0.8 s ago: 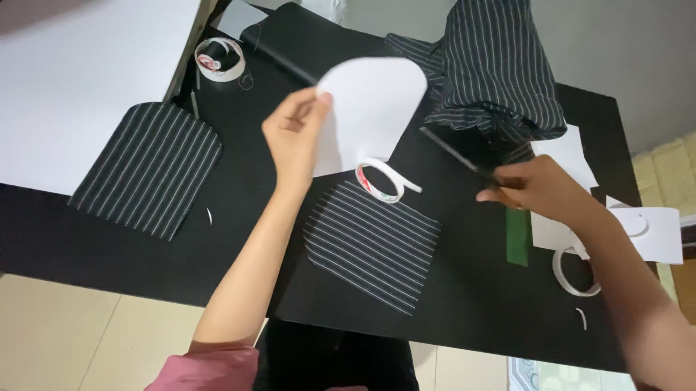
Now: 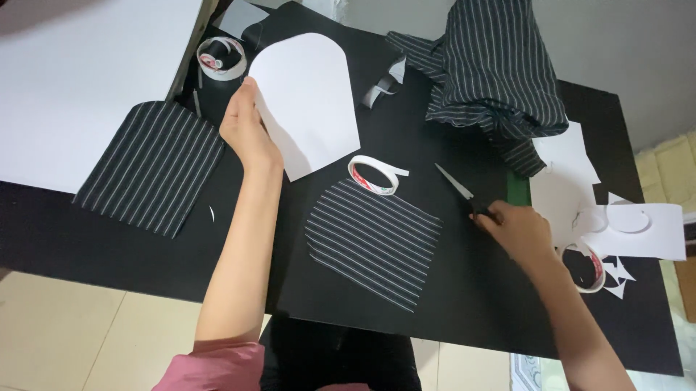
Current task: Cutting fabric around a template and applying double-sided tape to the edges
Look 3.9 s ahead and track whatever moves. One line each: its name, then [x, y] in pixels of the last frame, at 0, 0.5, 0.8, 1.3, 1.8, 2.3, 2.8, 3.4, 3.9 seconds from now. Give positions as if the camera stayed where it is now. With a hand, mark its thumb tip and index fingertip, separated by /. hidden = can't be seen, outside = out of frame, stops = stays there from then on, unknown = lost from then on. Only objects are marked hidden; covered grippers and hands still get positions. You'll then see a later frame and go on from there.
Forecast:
white rounded paper template: [306, 103] [302, 105] [312, 117] [338, 187] [404, 251] stops
white double-sided tape roll: [373, 175] [373, 175] [380, 177] [445, 229] [463, 257] [434, 254] [396, 251] [395, 241] [385, 137]
left hand: [249, 90]/[252, 89] [240, 91]/[246, 91] [256, 102]/[259, 100] [306, 228]/[310, 211] [418, 278]/[427, 258] [441, 269]/[449, 249] [413, 247]/[396, 223] [391, 231]/[400, 218] [384, 146]/[397, 151]
right hand: [478, 219]/[489, 214] [448, 202]/[457, 187] [391, 193]/[393, 185] [464, 235]/[449, 228] [481, 231]/[465, 239] [479, 237]/[476, 232] [520, 240]/[516, 239] [532, 220]/[519, 207] [494, 213]/[492, 204]

